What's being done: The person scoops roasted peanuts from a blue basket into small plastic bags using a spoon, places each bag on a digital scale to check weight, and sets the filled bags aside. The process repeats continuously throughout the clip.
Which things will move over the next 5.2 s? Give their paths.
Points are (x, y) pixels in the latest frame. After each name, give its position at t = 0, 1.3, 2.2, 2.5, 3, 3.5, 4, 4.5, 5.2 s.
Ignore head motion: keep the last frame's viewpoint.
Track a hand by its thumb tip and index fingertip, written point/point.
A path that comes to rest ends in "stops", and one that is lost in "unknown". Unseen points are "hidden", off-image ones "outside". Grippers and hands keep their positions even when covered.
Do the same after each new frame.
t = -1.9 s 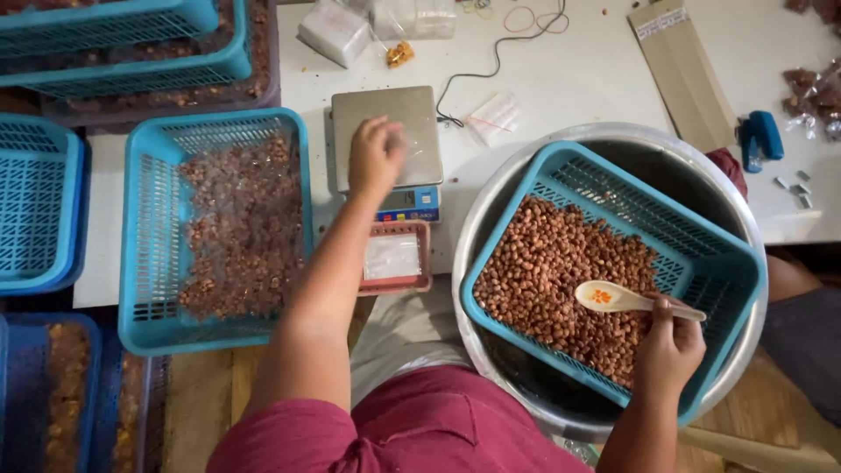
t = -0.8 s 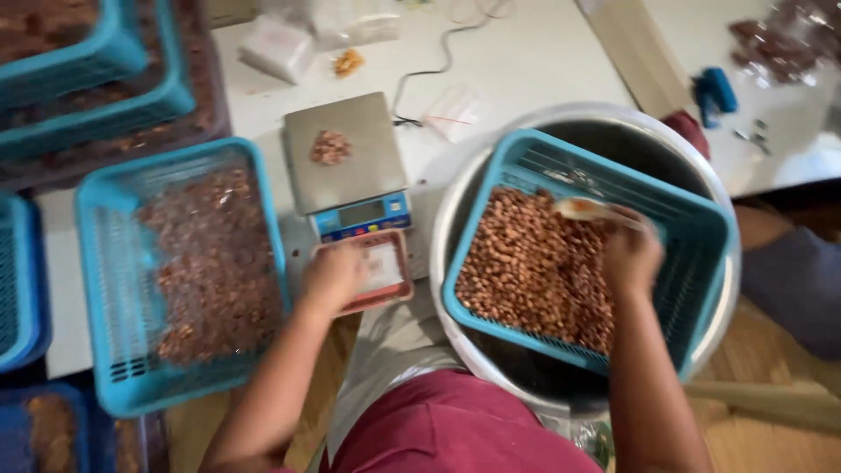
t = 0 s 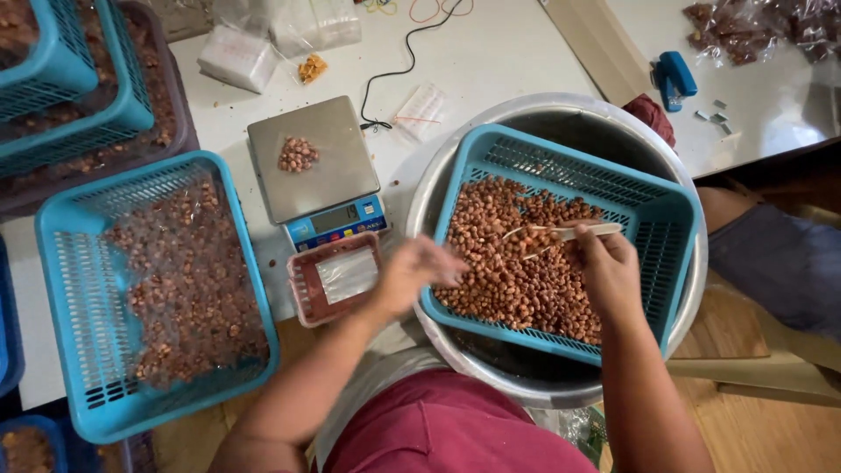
cream plastic spoon: (559, 235) (598, 246) (630, 265) (600, 267) (560, 253) (584, 227) (581, 222) (596, 243) (608, 243)
small clear peanut bag: (298, 154) hidden (178, 209) hidden hidden hidden hidden hidden hidden
small clear peanut bag: (440, 267) (291, 153) (297, 176) (297, 176) (297, 176) (297, 176) (297, 176) (227, 193) (139, 214)
small clear peanut bag: hidden hidden hidden hidden hidden (493, 259) (506, 254) (306, 140) (295, 139)
left hand: (449, 266)/(449, 261) (320, 199)/(327, 182) (193, 214)/(170, 195) (341, 258)/(334, 262) (331, 256)/(334, 248) (509, 275)/(495, 266) (521, 276)/(523, 240) (297, 136)/(310, 129) (155, 209)/(142, 197)
right hand: (579, 226)/(569, 227) (628, 241)/(616, 241) (653, 267)/(652, 255) (621, 277)/(616, 267) (588, 247)/(579, 247) (623, 222)/(607, 216) (617, 216)/(600, 214) (631, 238)/(619, 237) (630, 240)/(625, 236)

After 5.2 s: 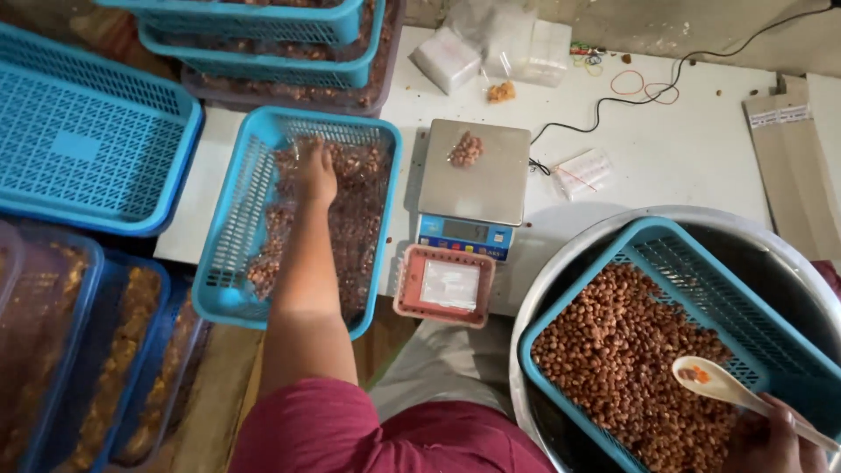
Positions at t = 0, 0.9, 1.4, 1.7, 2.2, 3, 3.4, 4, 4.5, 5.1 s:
cream plastic spoon: (738, 393) (669, 364) (721, 350) (701, 352) (665, 364) (713, 369) (722, 367) (676, 368) (707, 369) (720, 382)
small clear peanut bag: (465, 150) (465, 150) (465, 150) (465, 150) (465, 150) (608, 348) (594, 343) (493, 150) (487, 174) (487, 174)
small clear peanut bag: hidden hidden (607, 341) (619, 345) (480, 191) (482, 171) (482, 171) (546, 259) (607, 343) (542, 214)
left hand: (326, 149)/(320, 134) (444, 280)/(455, 267) (606, 358)/(610, 341) (611, 373)/(616, 335) (486, 207)/(501, 194) (605, 375)/(644, 340) (599, 343)/(620, 345) (509, 158)/(496, 128) (592, 372)/(632, 331) (556, 223)/(562, 214)
right hand: (770, 405)/(764, 397) (687, 361)/(670, 367) (764, 366)/(746, 352) (712, 379)/(698, 370) (695, 380)/(687, 373) (758, 386)/(742, 371) (766, 392)/(755, 378) (711, 379)/(699, 376) (752, 389)/(736, 374) (769, 404)/(754, 393)

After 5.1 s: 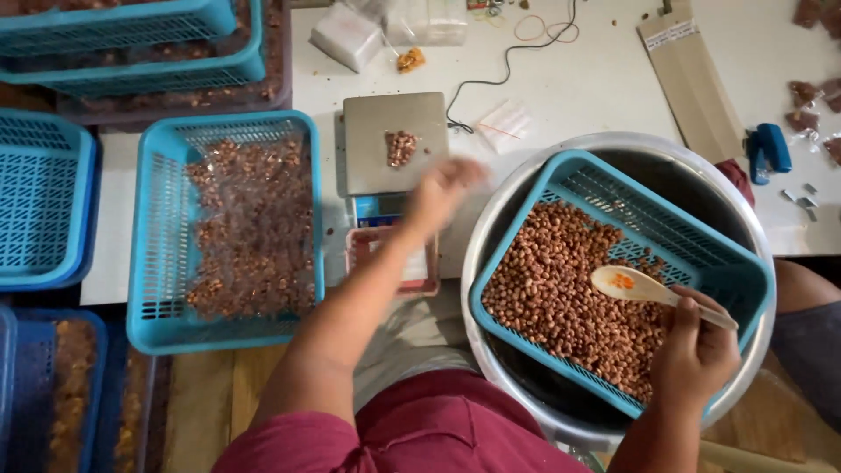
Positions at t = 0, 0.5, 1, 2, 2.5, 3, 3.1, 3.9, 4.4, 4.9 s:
cream plastic spoon: (650, 292) (657, 291) (649, 298) (593, 262) (640, 260) (647, 266) (661, 260) (605, 290) (614, 270) (610, 262)
small clear peanut bag: (401, 147) (386, 131) (205, 176) hidden hidden hidden hidden hidden hidden hidden
small clear peanut bag: (463, 175) (377, 141) (204, 176) hidden hidden hidden hidden hidden hidden hidden
small clear peanut bag: hidden hidden hidden hidden (566, 277) (579, 275) (585, 275) (422, 155) (409, 153) (409, 153)
left hand: (478, 181)/(482, 171) (376, 134)/(373, 126) (229, 179)/(205, 160) (400, 233)/(409, 236) (571, 304)/(554, 289) (576, 297)/(577, 281) (580, 298)/(585, 272) (429, 149)/(424, 147) (392, 281)/(392, 267) (502, 273)/(511, 269)
right hand: (692, 300)/(679, 293) (691, 301)/(688, 292) (670, 291)/(668, 288) (600, 265)/(595, 257) (675, 256)/(660, 251) (671, 275)/(659, 268) (705, 267)/(687, 259) (629, 288)/(621, 287) (643, 269)/(634, 266) (646, 259)/(634, 255)

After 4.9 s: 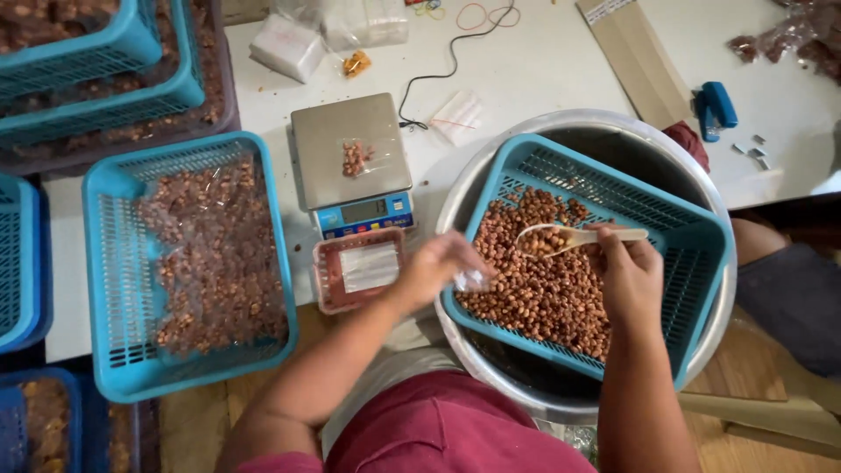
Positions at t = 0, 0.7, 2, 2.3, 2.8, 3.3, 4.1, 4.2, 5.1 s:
cream plastic spoon: (572, 238) (631, 233) (614, 251) (620, 245) (584, 258) (609, 256) (596, 256) stops
small clear peanut bag: (356, 158) (356, 158) (527, 275) (529, 269) (341, 145) (345, 162) (345, 162) (345, 162) (513, 280)
small clear peanut bag: (470, 275) (541, 252) (337, 144) (337, 144) (388, 166) (448, 191) (412, 202) (408, 199) (363, 171)
left hand: (467, 264)/(474, 260) (553, 280)/(564, 243) (522, 302)/(541, 249) (531, 298)/(539, 239) (358, 176)/(361, 156) (428, 177)/(428, 177) (424, 200)/(428, 192) (402, 186)/(398, 193) (514, 311)/(530, 265)
right hand: (604, 230)/(593, 227) (662, 247)/(648, 232) (644, 264)/(636, 252) (653, 259)/(645, 244) (608, 255)/(596, 261) (640, 256)/(627, 248) (629, 259)/(619, 255) (625, 262)/(614, 255) (633, 265)/(621, 253)

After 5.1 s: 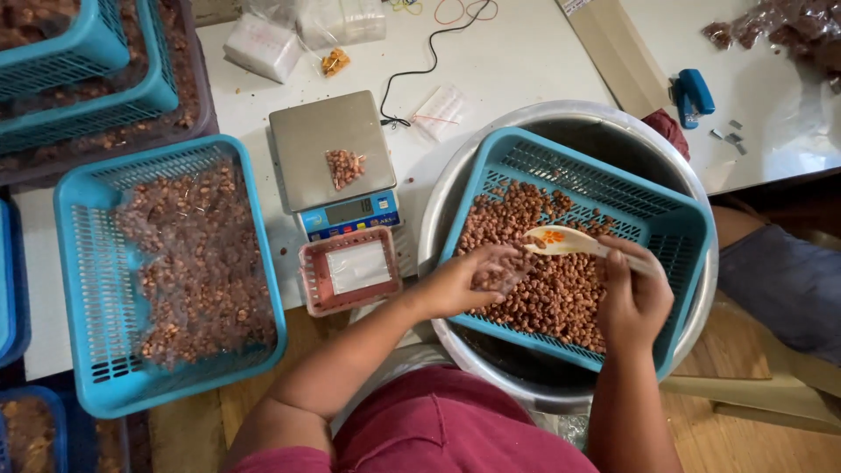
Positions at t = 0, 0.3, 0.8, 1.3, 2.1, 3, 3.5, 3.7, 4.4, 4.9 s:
cream plastic spoon: (581, 243) (581, 245) (557, 257) (541, 258) (588, 242) (580, 249) (583, 246) (578, 242) (610, 246) (619, 247)
small clear peanut bag: (501, 271) (502, 267) (344, 148) (311, 153) (311, 153) (448, 222) (500, 270) (498, 268) (340, 165) (215, 196)
small clear peanut bag: (344, 167) (344, 167) (344, 167) (367, 163) (462, 238) (322, 176) (322, 176) (322, 176) (332, 163) (219, 195)
left hand: (502, 301)/(517, 255) (510, 296)/(521, 242) (350, 137)/(354, 130) (360, 157)/(366, 151) (466, 240)/(478, 235) (476, 225)/(474, 216) (506, 297)/(519, 244) (506, 298)/(515, 241) (366, 168)/(340, 151) (211, 193)/(214, 185)
right hand: (618, 250)/(605, 239) (605, 260)/(597, 245) (584, 256)/(577, 258) (568, 253)/(552, 251) (627, 247)/(616, 241) (612, 249)/(597, 241) (622, 252)/(613, 245) (604, 254)/(595, 242) (651, 256)/(640, 247) (656, 253)/(643, 244)

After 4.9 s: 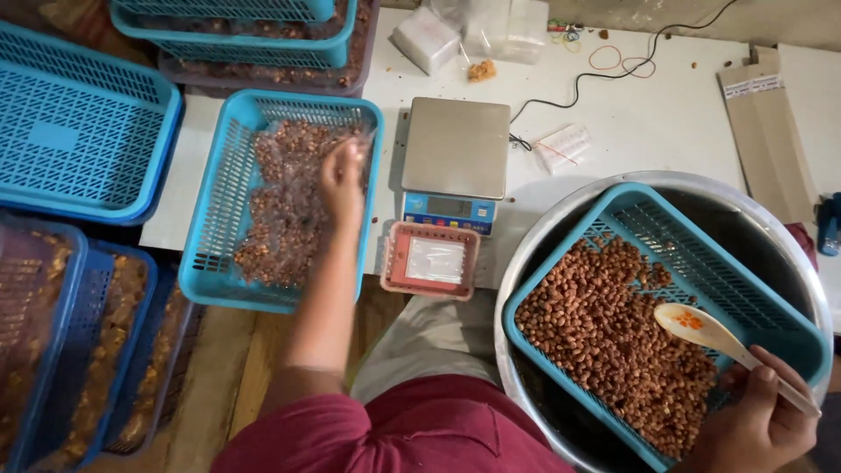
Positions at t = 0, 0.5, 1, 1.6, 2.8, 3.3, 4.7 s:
cream plastic spoon: (725, 344) (700, 409) (644, 338) (686, 348) (698, 341) (657, 343) (709, 312)
small clear peanut bag: hidden hidden (440, 258) (542, 259) (602, 269) (466, 155) (466, 155)
left hand: (350, 148)/(354, 142) (435, 242)/(431, 227) (425, 271)/(428, 251) (526, 247)/(539, 261) (591, 269)/(611, 274) (473, 228)/(464, 229) (612, 336)/(624, 314)
right hand: (770, 367)/(756, 352) (727, 429)/(730, 416) (678, 345)/(665, 339) (715, 375)/(706, 365) (724, 366)/(717, 363) (685, 347)/(673, 341) (753, 327)/(736, 314)

